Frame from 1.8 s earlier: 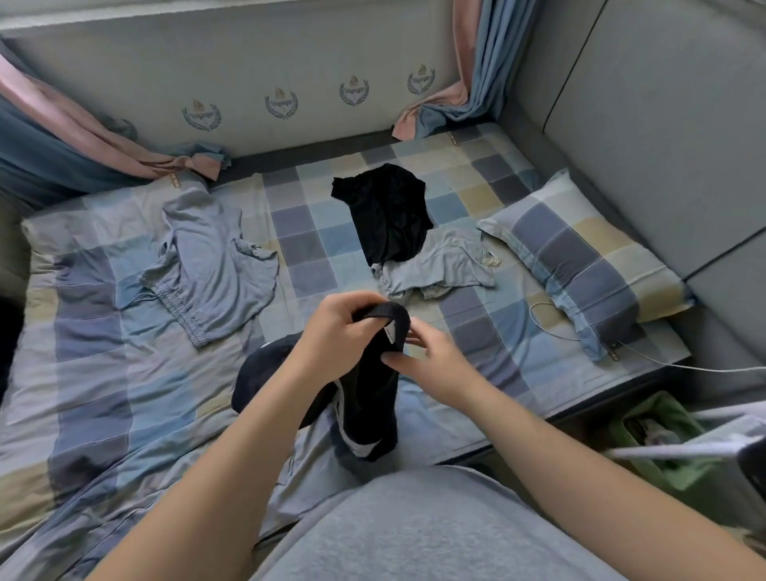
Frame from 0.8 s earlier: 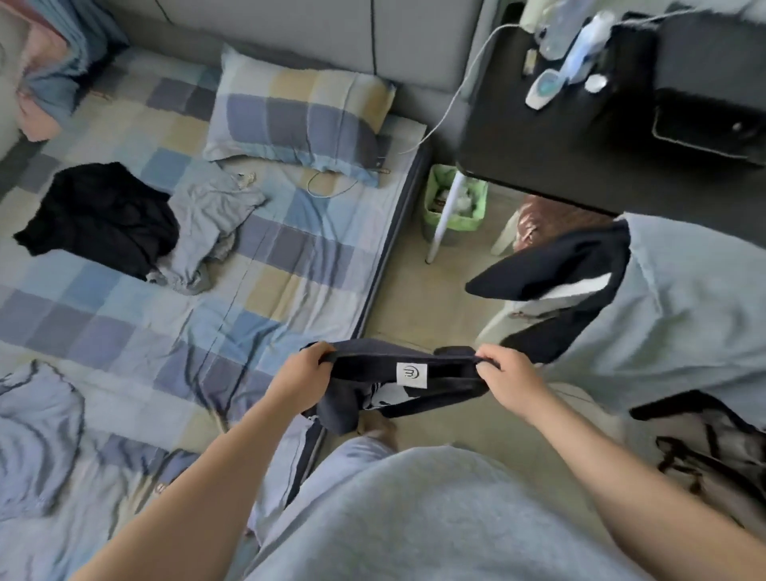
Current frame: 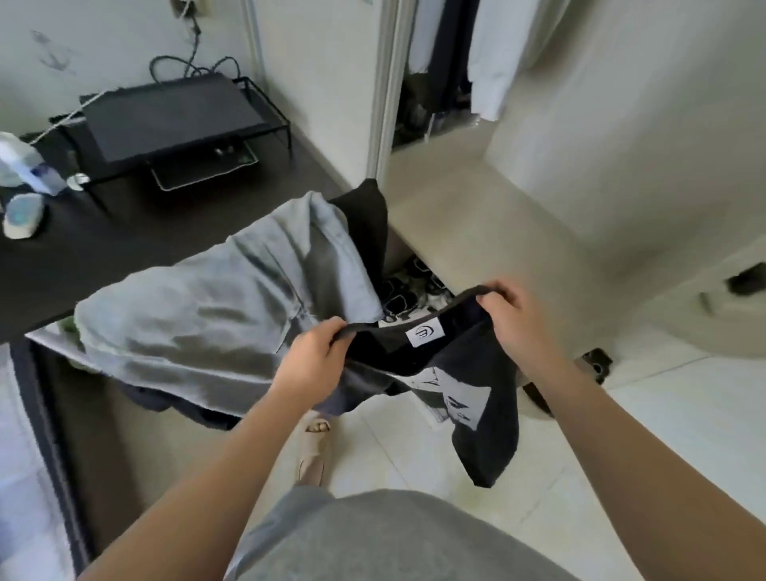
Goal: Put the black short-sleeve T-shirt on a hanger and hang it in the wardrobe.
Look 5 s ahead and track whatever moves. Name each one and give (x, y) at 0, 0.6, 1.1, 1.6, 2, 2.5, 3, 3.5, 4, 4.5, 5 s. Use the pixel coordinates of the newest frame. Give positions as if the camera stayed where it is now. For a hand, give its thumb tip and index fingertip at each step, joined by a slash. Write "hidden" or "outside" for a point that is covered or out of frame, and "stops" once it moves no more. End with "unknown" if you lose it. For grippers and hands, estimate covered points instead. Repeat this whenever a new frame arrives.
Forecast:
black T-shirt with white print: (443, 377) (501, 86) outside outside outside outside outside outside hidden hidden hidden
left hand: (345, 333)/(351, 348) outside unknown
right hand: (479, 297)/(471, 298) outside unknown

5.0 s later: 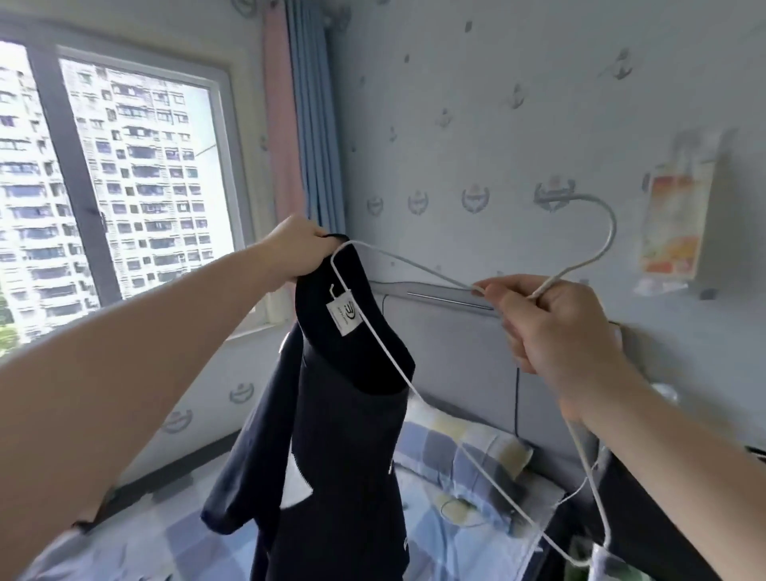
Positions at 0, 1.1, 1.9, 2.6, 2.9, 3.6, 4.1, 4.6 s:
black T-shirt with white print: (335, 443) outside outside outside outside outside outside outside
white wire hanger: (503, 365) (271, 543) (246, 565) (240, 551) (211, 574) outside outside outside
left hand: (342, 240)/(324, 263) (203, 502)/(201, 511) (227, 561)/(217, 580) (215, 552)/(218, 561) (179, 576)/(182, 580) outside outside outside
right hand: (491, 287)/(473, 294) (292, 503)/(287, 514) (294, 580)/(290, 569) outside outside outside outside (245, 555)/(249, 577)

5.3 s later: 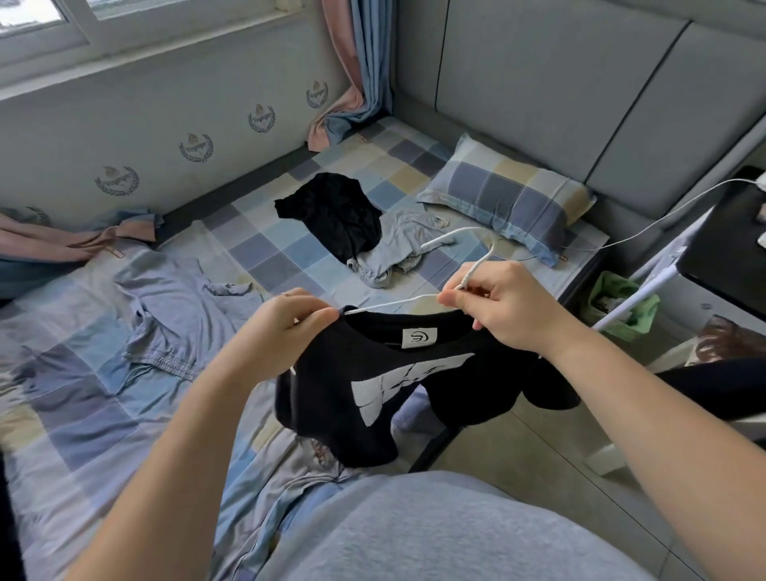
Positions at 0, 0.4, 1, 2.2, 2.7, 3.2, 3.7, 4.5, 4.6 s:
black T-shirt with white print: (401, 377) (424, 388) (410, 390) (429, 381) (434, 394) (413, 403) (420, 389) (406, 374) (405, 368)
white wire hanger: (449, 305) (460, 319) (465, 326) (484, 318) (477, 328) (468, 338) (453, 320) (390, 306) (383, 291)
left hand: (335, 311)/(342, 321) (359, 333)/(357, 350) (361, 318)/(358, 333) (315, 307)/(323, 303) (353, 337)/(359, 342) (347, 353)/(343, 350) (333, 321)/(352, 317) (284, 309)/(294, 308) (282, 300)/(290, 300)
right hand: (442, 296)/(445, 302) (453, 313)/(454, 315) (463, 320)/(463, 320) (489, 307)/(483, 316) (476, 319)/(471, 324) (471, 331)/(468, 335) (471, 344)/(469, 302) (524, 313)/(522, 308) (519, 310)/(520, 304)

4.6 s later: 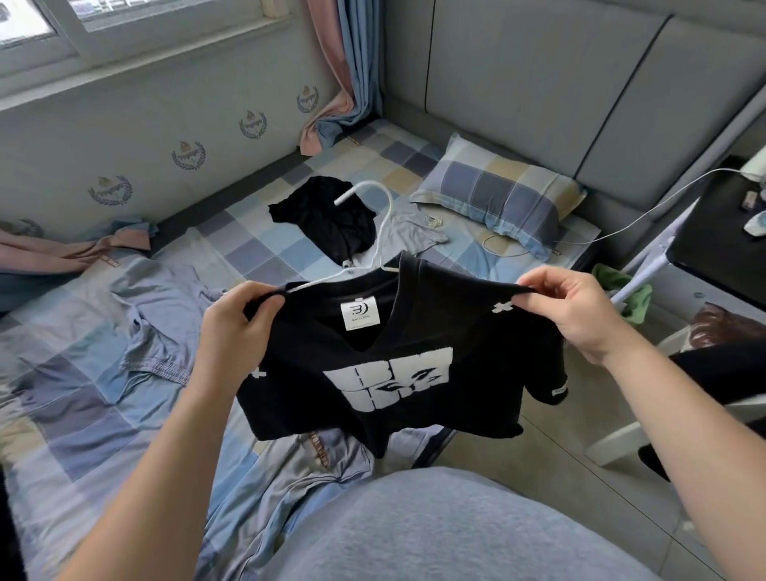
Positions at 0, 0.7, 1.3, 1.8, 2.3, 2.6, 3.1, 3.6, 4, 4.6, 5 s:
black T-shirt with white print: (401, 359) (426, 357) outside outside outside outside hidden hidden hidden hidden hidden
white wire hanger: (377, 285) (482, 292) outside outside hidden hidden hidden hidden hidden hidden hidden
left hand: (279, 298)/(286, 297) (365, 285)/(369, 277) (698, 453)/(740, 470) outside outside outside unknown
right hand: (510, 300)/(511, 293) (551, 343)/(543, 341) outside outside unknown

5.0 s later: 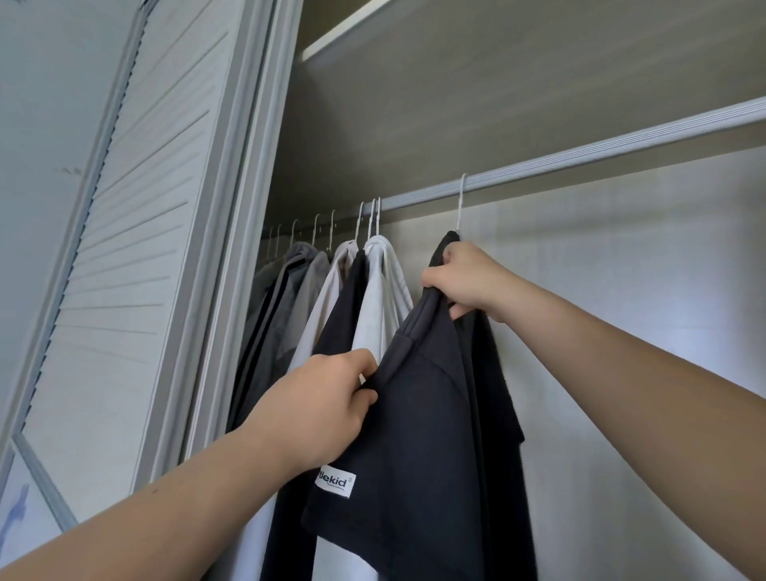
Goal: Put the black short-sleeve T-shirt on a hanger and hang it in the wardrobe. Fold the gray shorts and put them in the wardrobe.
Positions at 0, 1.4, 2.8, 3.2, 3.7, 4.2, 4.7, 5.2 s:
black T-shirt with white print: (431, 431) (327, 548) hidden hidden hidden hidden hidden hidden
white wire hanger: (456, 246) (303, 192) hidden hidden hidden hidden hidden hidden
right hand: (426, 280)/(436, 281) outside unknown

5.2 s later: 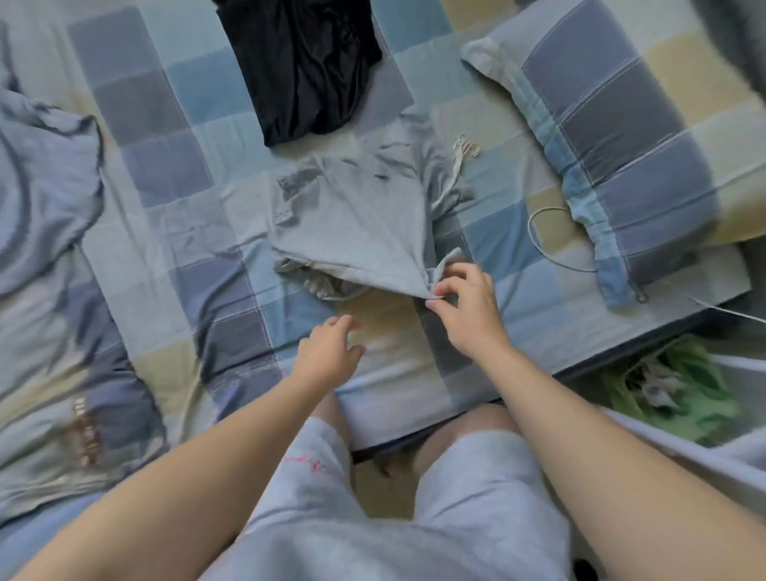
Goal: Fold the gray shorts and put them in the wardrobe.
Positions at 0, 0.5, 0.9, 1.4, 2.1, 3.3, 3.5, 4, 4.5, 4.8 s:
gray drawstring shorts: (365, 222) (496, 535) outside hidden hidden hidden hidden hidden hidden hidden
left hand: (363, 344)/(357, 325) (405, 421)/(414, 435) unknown
right hand: (429, 304)/(434, 299) (530, 430)/(519, 432) outside unknown

